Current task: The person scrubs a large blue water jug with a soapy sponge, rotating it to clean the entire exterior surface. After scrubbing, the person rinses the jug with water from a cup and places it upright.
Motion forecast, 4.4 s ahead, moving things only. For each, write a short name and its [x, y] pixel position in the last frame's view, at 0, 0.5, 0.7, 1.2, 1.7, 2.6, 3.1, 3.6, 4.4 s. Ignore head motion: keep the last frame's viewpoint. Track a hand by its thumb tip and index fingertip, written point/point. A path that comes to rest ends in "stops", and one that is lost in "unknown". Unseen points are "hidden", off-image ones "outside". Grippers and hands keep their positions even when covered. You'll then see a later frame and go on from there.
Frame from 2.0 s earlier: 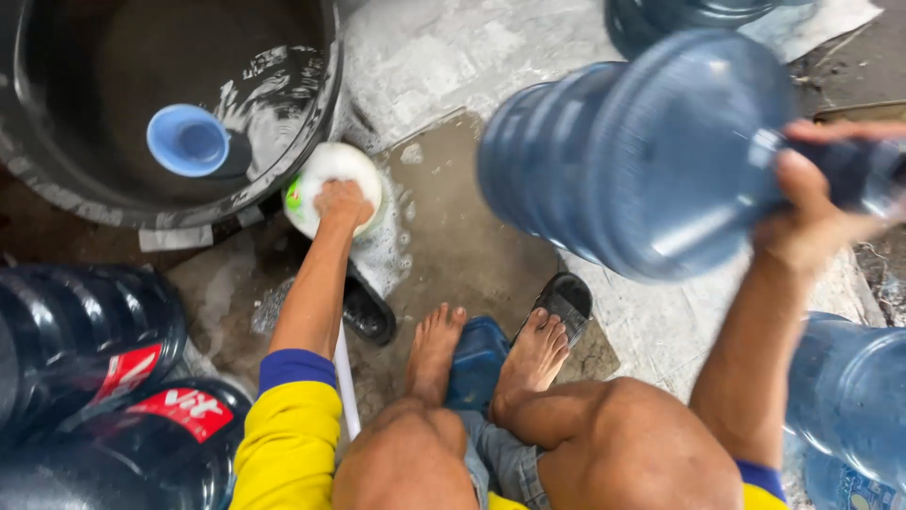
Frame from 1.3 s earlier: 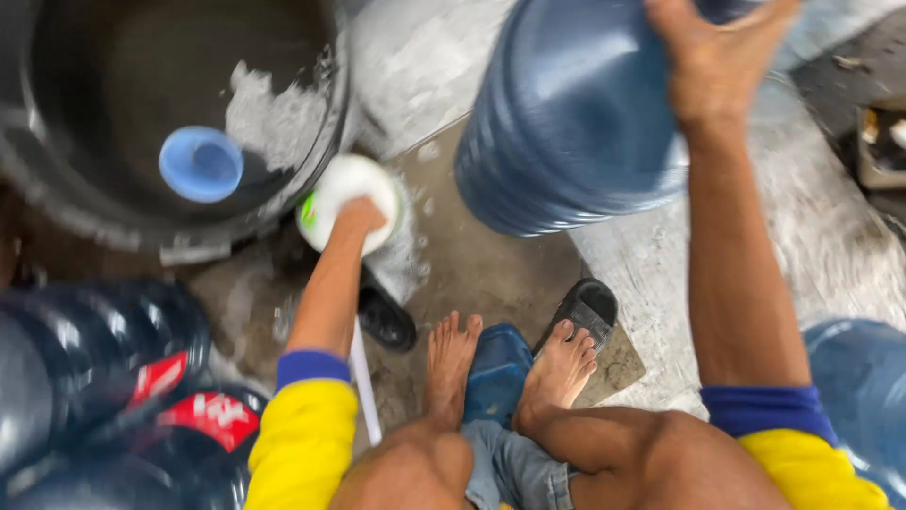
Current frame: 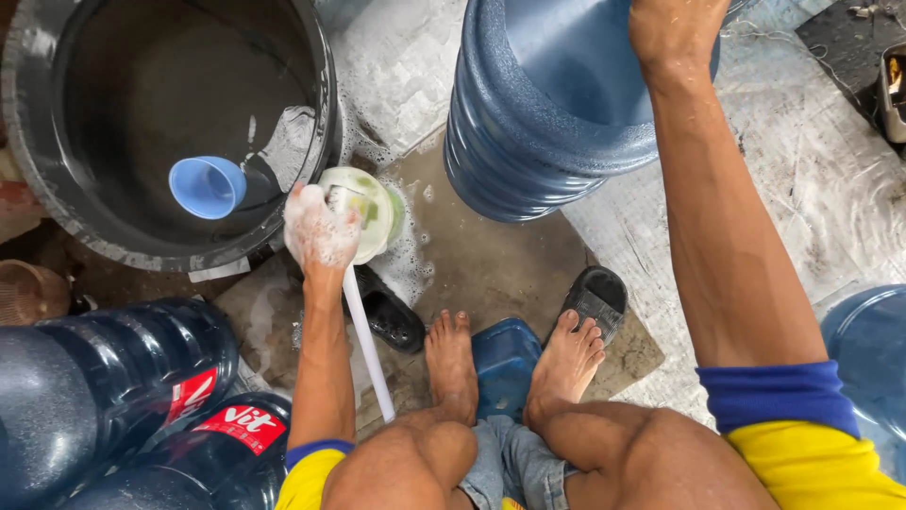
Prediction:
large blue water jug: [566, 92] [540, 105] [528, 111] [524, 132] [533, 135] [529, 113] [525, 107] [512, 117] [507, 106]
dark soapy sponge: [331, 203] [398, 95] [503, 169] [469, 139] [505, 141] [564, 165] [550, 208] [609, 83] [587, 80]
left hand: [353, 207]/[329, 200] [416, 97]/[387, 82] [512, 176]/[486, 122] [484, 169]/[464, 114] [515, 165]/[495, 103] [580, 83]/[531, 22] [576, 70]/[541, 8] [545, 77]/[541, 14] [545, 78]/[533, 20]

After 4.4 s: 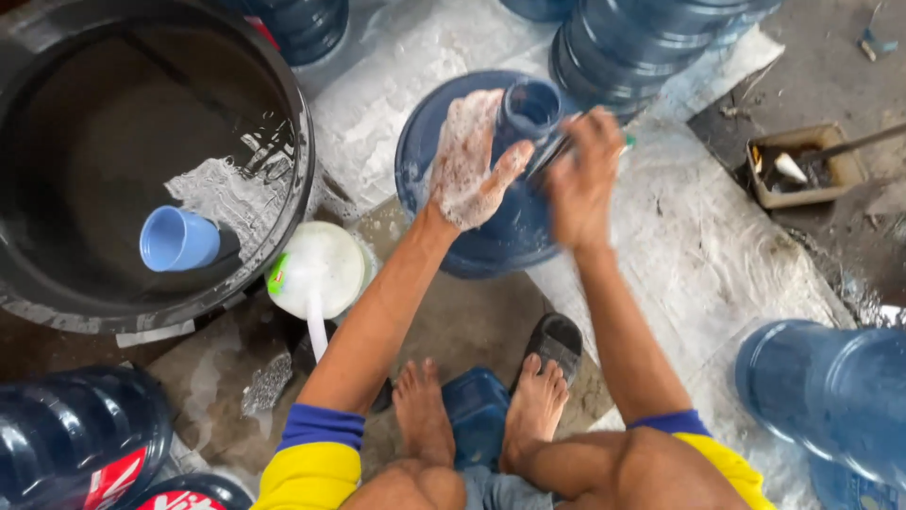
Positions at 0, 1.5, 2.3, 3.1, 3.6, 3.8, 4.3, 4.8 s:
large blue water jug: [493, 170] [504, 170] [503, 181] [480, 177] [481, 178] [486, 178] [476, 186] [473, 178]
dark soapy sponge: [555, 153] [603, 210] [586, 201] [565, 163] [534, 177] [507, 234] [492, 283] [524, 269]
left hand: [526, 150]/[513, 105] [516, 150]/[500, 117] [558, 138]/[520, 101] [524, 146]/[505, 111] [522, 146]/[503, 112] [521, 153]/[506, 124] [519, 155]/[494, 110] [519, 155]/[499, 114]
right hand: [564, 167]/[570, 131] [572, 234]/[592, 191] [532, 231]/[587, 153] [525, 187]/[565, 121] [495, 196]/[556, 125] [488, 243]/[553, 168] [475, 290]/[526, 229] [489, 291]/[549, 244]

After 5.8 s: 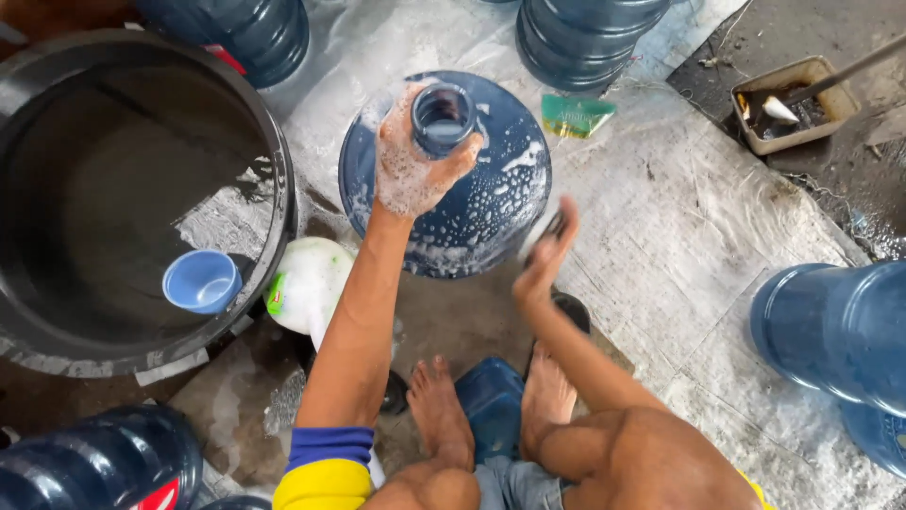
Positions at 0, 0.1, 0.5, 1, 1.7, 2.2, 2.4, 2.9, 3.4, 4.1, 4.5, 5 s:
large blue water jug: [444, 173] [445, 161] [451, 170] [452, 176] [461, 191] [465, 191] [452, 193] [448, 199] [455, 202] [448, 196] [445, 200] [444, 203]
dark soapy sponge: [544, 234] [556, 200] [540, 214] [562, 172] [561, 152] [550, 147] [554, 225] [531, 172] [484, 192] [532, 173] [512, 204] [523, 200]
left hand: [428, 112]/[448, 99] [483, 129]/[460, 92] [480, 116]/[440, 68] [474, 131]/[466, 109] [486, 189]/[482, 174] [487, 183]/[484, 153] [486, 181]/[480, 156] [489, 176]/[478, 145] [480, 199]/[449, 128] [469, 166]/[455, 131] [468, 168]/[452, 136] [487, 151]/[434, 114]
right hand: [546, 234]/[562, 194] [576, 188]/[575, 159] [526, 231]/[563, 160] [539, 204]/[557, 120] [545, 177]/[548, 113] [540, 158]/[541, 104] [541, 221]/[553, 171] [513, 178]/[514, 122] [500, 154]/[483, 110] [525, 180]/[528, 131] [502, 213]/[512, 159] [511, 217]/[520, 158]

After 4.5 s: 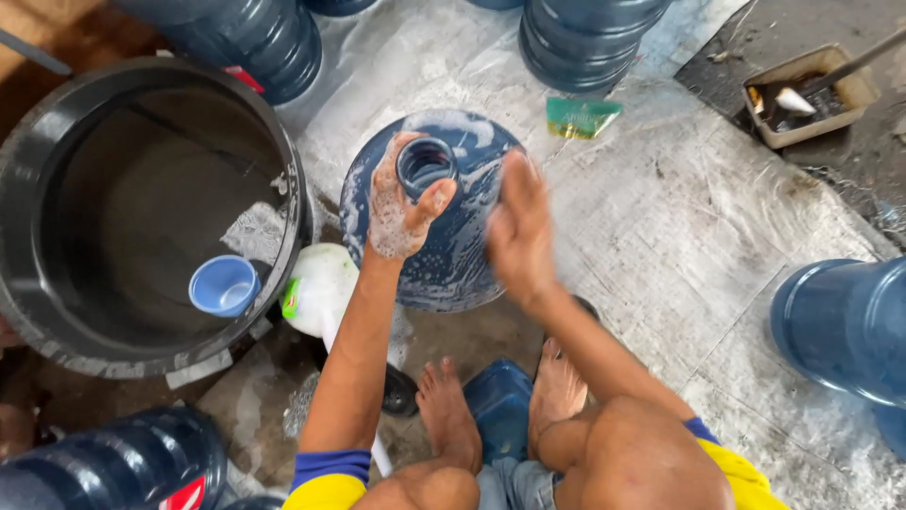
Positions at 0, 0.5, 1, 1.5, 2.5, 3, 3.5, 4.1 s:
large blue water jug: [436, 210] [434, 213] [452, 221] [456, 217] [460, 221] [454, 218] stops
dark soapy sponge: [503, 213] [512, 208] [497, 193] [497, 236] [484, 190] [515, 193] [527, 185] [491, 228]
left hand: [455, 180]/[441, 150] [473, 163]/[421, 131] [475, 164]/[441, 127] [489, 190]/[461, 149] [422, 196]/[428, 139] [420, 175]/[451, 141] [427, 184]/[453, 154] [515, 306]/[494, 236]
right hand: [494, 221]/[501, 170] [501, 224]/[508, 169] [499, 188]/[492, 130] [502, 230]/[497, 174] [469, 135]/[447, 113] [511, 168]/[498, 129] [531, 184]/[527, 138] [490, 229]/[493, 173]

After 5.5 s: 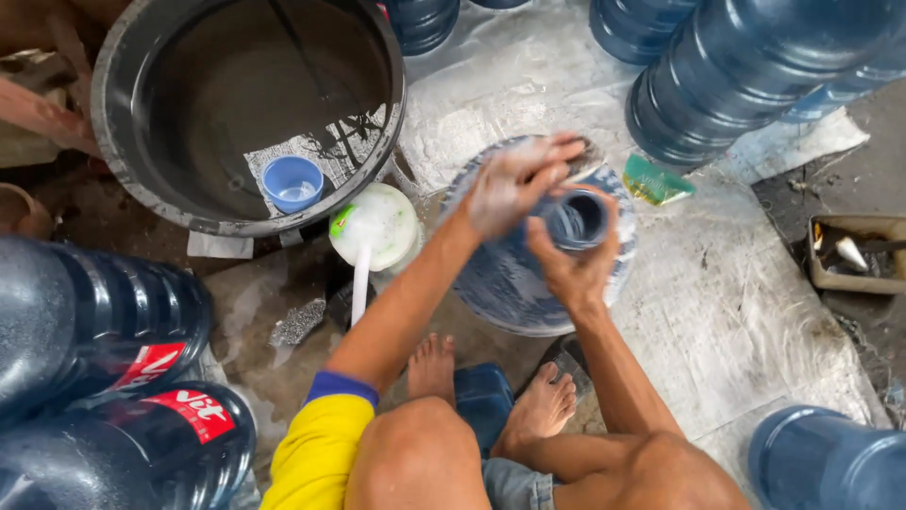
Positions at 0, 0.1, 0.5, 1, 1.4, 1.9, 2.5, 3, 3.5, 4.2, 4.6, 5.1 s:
large blue water jug: [538, 237] [551, 234] [555, 228] [564, 215] [561, 231] [576, 229] [592, 205] [581, 190] [564, 213] [554, 224] [553, 224] [568, 213]
dark soapy sponge: [573, 160] [542, 195] [535, 173] [565, 238] [525, 138] [545, 133] [525, 208] [543, 257] [508, 256] [529, 138] [516, 129] [518, 132]
left hand: [561, 178]/[578, 152] [549, 231]/[558, 191] [540, 210]/[549, 173] [559, 261]/[563, 220] [525, 158]/[522, 126] [538, 149]/[527, 107] [544, 228]/[536, 181] [548, 269]/[555, 230] [523, 260]/[512, 226] [539, 161]/[538, 113] [527, 149]/[519, 101] [531, 155]/[513, 100]
right hand: [533, 219]/[573, 187] [578, 213]/[617, 187] [570, 195]/[606, 175] [613, 187]/[644, 171] [613, 211]/[631, 197] [651, 215]/[668, 201] [627, 182]/[663, 175] [561, 178]/[594, 150] [527, 225]/[554, 186] [648, 188]/[662, 175] [655, 195]/[670, 187] [651, 202]/[669, 193]

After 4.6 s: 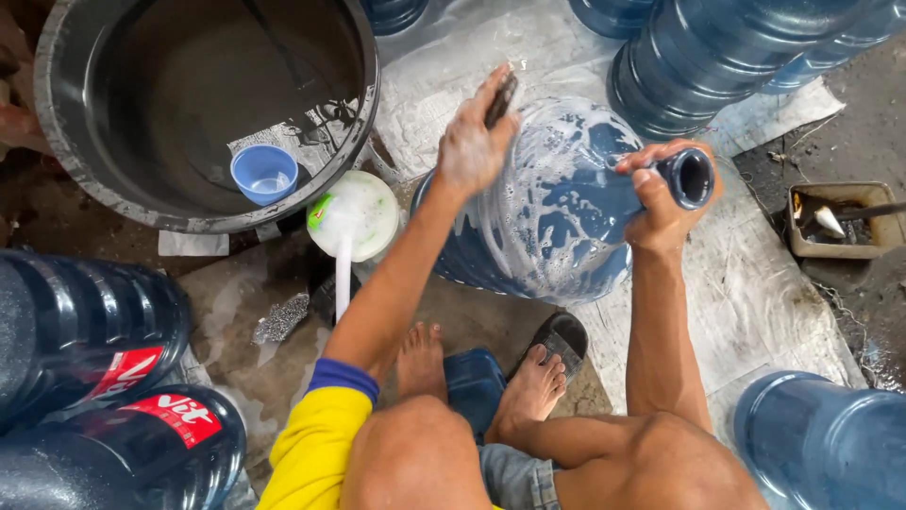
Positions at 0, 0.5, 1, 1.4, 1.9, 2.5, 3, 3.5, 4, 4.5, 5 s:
large blue water jug: [541, 201] [557, 190] [573, 180] [579, 166] [590, 171] [579, 193] [559, 194] [570, 169] [563, 197] [536, 190] [554, 185]
dark soapy sponge: [500, 101] [502, 103] [483, 109] [499, 194] [485, 188] [503, 110] [551, 106] [477, 135] [475, 167] [506, 174] [495, 178]
left hand: [513, 122]/[503, 70] [517, 129]/[496, 68] [511, 152]/[486, 99] [520, 206]/[491, 158] [509, 203]/[475, 159] [517, 146]/[500, 86] [561, 130]/[560, 74] [490, 163]/[479, 109] [483, 186]/[470, 134] [531, 202]/[531, 146] [497, 192]/[488, 138]
right hand: [648, 168]/[662, 159] [643, 176]/[661, 166] [593, 191]/[619, 167] [610, 172]/[637, 157] [577, 183]/[610, 162] [610, 187]/[634, 176] [582, 186]/[609, 171] [521, 161]/[560, 111] [500, 207]/[525, 160] [534, 149]/[573, 112] [565, 151]/[593, 127]

